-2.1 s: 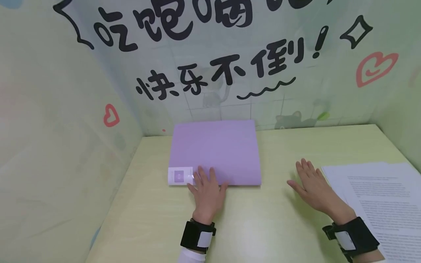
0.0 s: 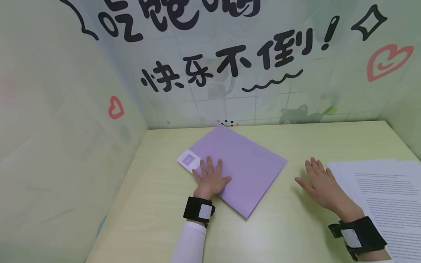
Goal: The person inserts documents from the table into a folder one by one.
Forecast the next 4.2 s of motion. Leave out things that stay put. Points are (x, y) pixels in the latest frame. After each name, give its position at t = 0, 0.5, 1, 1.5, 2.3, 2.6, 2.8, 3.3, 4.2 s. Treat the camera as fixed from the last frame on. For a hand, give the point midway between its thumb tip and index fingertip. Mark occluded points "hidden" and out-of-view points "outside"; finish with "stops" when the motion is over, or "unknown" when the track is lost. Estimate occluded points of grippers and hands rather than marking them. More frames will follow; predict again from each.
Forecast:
purple folder: (234, 167) (238, 171) (248, 179) (251, 175) (251, 178) (256, 179) (257, 179) (257, 180) (261, 170)
left hand: (223, 166) (226, 170) (235, 175) (234, 174) (239, 197) (240, 200) (241, 200) (241, 200) (245, 190)

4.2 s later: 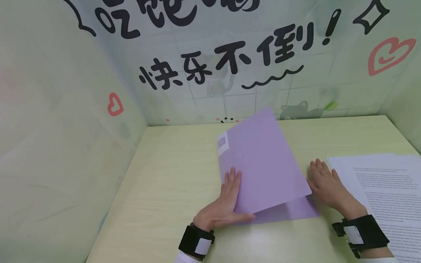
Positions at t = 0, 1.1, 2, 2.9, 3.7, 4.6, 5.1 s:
purple folder: (260, 169) (264, 173) (260, 176) (245, 172) (240, 174) (243, 177) (243, 176)
left hand: (243, 190) (243, 183) (219, 177) (194, 171) (191, 175) (240, 195) (242, 198)
right hand: (302, 170) (291, 180) (290, 180) (292, 180) (293, 180) (299, 182) (300, 181)

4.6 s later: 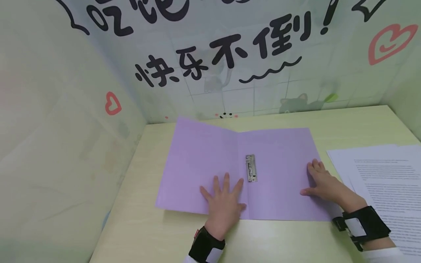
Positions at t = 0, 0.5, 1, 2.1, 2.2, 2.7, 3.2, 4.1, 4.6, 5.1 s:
right hand: (298, 177) (299, 176) (298, 175) (289, 162) (287, 161) (267, 158) (250, 165) (248, 166) stops

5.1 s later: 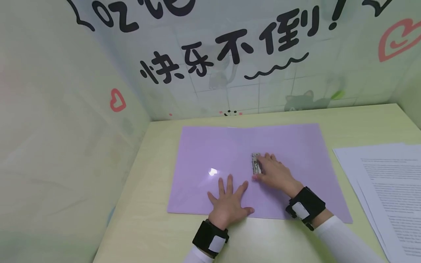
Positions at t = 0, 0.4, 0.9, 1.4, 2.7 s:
right hand: (250, 164) (244, 164) (245, 160) (248, 150) (253, 160)

